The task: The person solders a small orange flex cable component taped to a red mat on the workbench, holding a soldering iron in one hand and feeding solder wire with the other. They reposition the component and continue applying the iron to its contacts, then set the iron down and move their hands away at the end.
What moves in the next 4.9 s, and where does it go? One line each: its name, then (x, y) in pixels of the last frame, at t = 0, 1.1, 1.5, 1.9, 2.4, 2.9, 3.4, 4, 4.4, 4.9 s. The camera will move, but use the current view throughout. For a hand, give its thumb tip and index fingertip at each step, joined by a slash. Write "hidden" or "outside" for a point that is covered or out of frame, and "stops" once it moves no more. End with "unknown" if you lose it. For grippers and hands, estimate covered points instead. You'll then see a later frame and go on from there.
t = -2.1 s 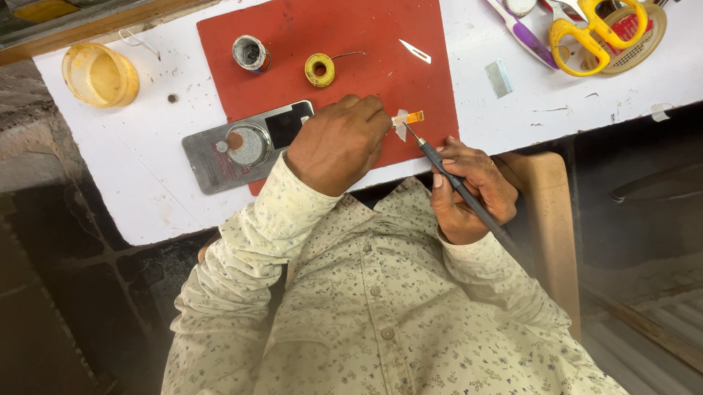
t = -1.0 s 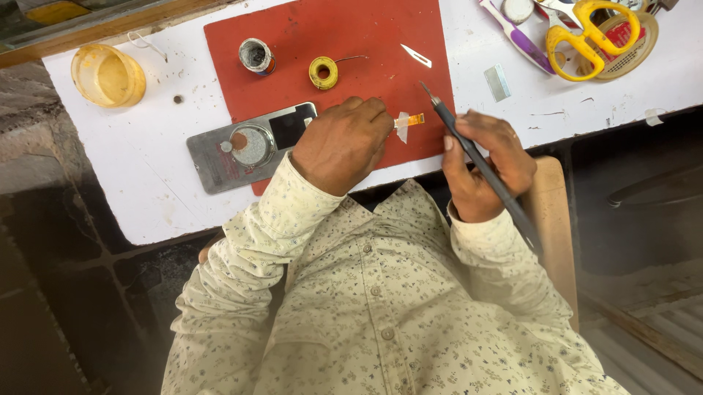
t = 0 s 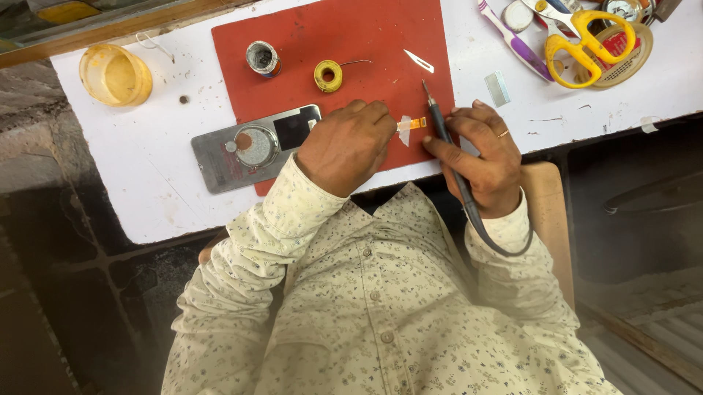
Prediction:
dark grey soldering iron: (451, 160) (521, 152) (492, 179) (477, 188) (468, 190) (464, 193) (459, 199) stops
right hand: (436, 145)/(429, 137) (519, 140)/(507, 137) (473, 151)/(482, 141) (447, 168)/(459, 157) (436, 167)/(447, 158) (433, 168)/(443, 158) (425, 170)/(436, 157) stops

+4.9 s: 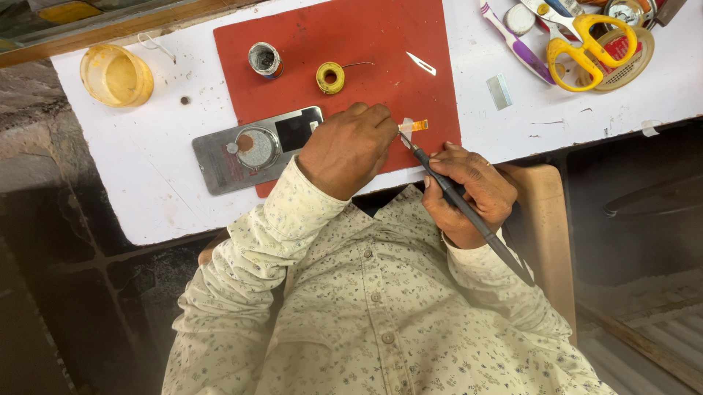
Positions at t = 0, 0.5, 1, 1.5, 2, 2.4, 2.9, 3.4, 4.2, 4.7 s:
dark grey soldering iron: (460, 203) (464, 199) (473, 195) (471, 194) (469, 196) (468, 197) (467, 198) (466, 200) (469, 198) (475, 196)
right hand: (427, 173)/(435, 161) (431, 171)/(441, 158) (439, 168)/(450, 159) (436, 171)/(446, 159) (434, 169)/(445, 159) (434, 173)/(440, 158) (430, 172)/(438, 158) (430, 173)/(437, 158) (434, 171)/(441, 156) (438, 172)/(446, 156)

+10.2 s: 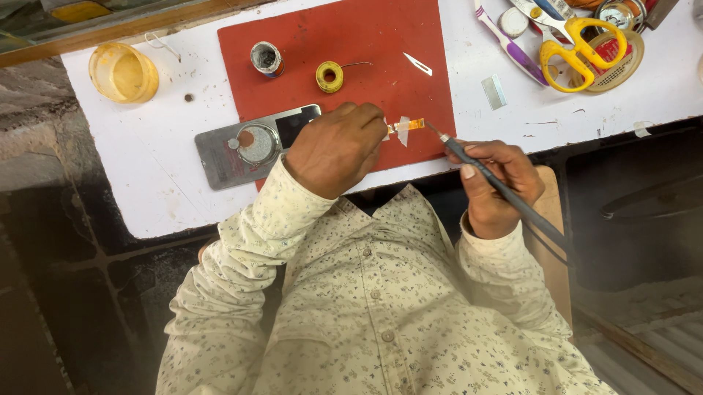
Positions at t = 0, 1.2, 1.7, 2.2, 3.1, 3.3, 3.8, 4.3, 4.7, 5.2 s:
dark grey soldering iron: (497, 184) (502, 128) (460, 162) (459, 163) (496, 156) (491, 158) (491, 160) (508, 153) stops
left hand: (371, 146)/(377, 134) (381, 140)/(382, 131) (395, 164)/(399, 155) (390, 164)/(388, 153) (379, 140)/(382, 129) (379, 139)/(380, 133) (379, 140)/(382, 133) (381, 94)/(379, 88) stops
right hand: (464, 163)/(471, 150) (467, 124)/(468, 106) (409, 165)/(429, 147) (414, 156)/(430, 142) (459, 147)/(466, 130) (451, 150)/(459, 133) (451, 150)/(457, 133) (465, 136)/(476, 124) stops

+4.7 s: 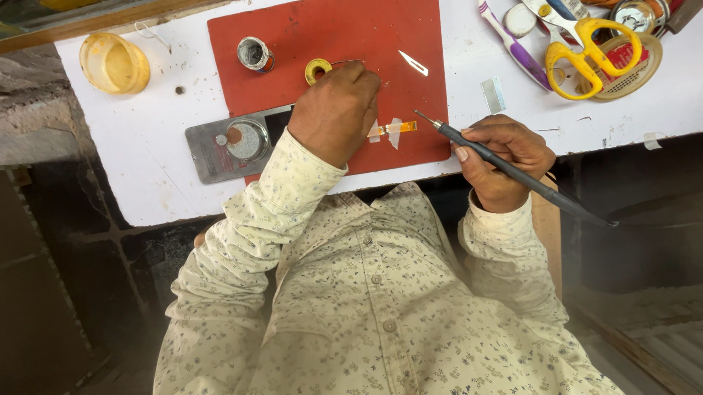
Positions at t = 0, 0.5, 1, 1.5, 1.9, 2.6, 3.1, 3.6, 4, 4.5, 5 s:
dark grey soldering iron: (501, 166) (501, 166) (501, 166) (501, 166) (521, 132) (527, 108) (490, 152) (488, 153) (495, 151) (499, 158) (488, 166)
left hand: (374, 96)/(370, 88) (374, 96)/(372, 85) (371, 96)/(370, 87) (374, 94)/(373, 87) (369, 95)/(369, 89) (365, 99)/(362, 98) (368, 97)/(365, 95) (374, 91)/(369, 88) (373, 92)/(368, 90) (367, 137)/(366, 130) (361, 139)/(366, 131)
right hand: (459, 143)/(471, 131) (458, 144)/(470, 132) (456, 144)/(469, 131) (456, 142)/(468, 129) (521, 113)/(495, 123) (534, 83)/(509, 101) (444, 124)/(457, 110) (444, 122)/(455, 109) (459, 124)/(466, 112) (456, 143)/(469, 126) (443, 158)/(454, 141)

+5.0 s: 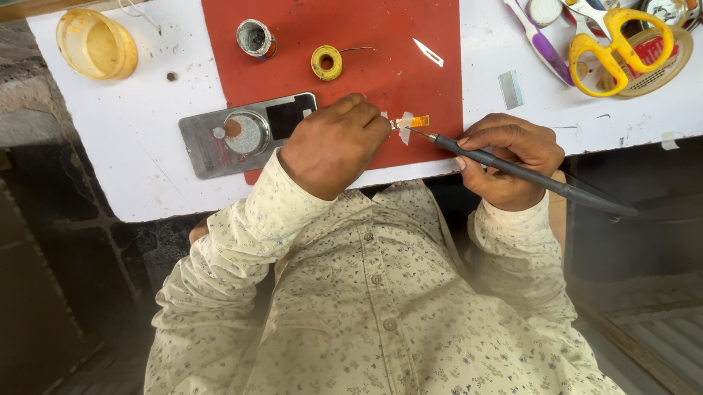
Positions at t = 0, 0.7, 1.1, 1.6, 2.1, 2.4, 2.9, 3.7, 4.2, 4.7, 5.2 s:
dark grey soldering iron: (504, 167) (500, 168) (498, 167) (495, 168) (494, 167) (494, 167) (491, 169) stops
right hand: (456, 156)/(469, 139) (455, 158)/(467, 139) (451, 158)/(464, 139) (450, 156)/(461, 139) (451, 155)/(460, 139) (451, 155)/(460, 139) (447, 155)/(456, 139) stops

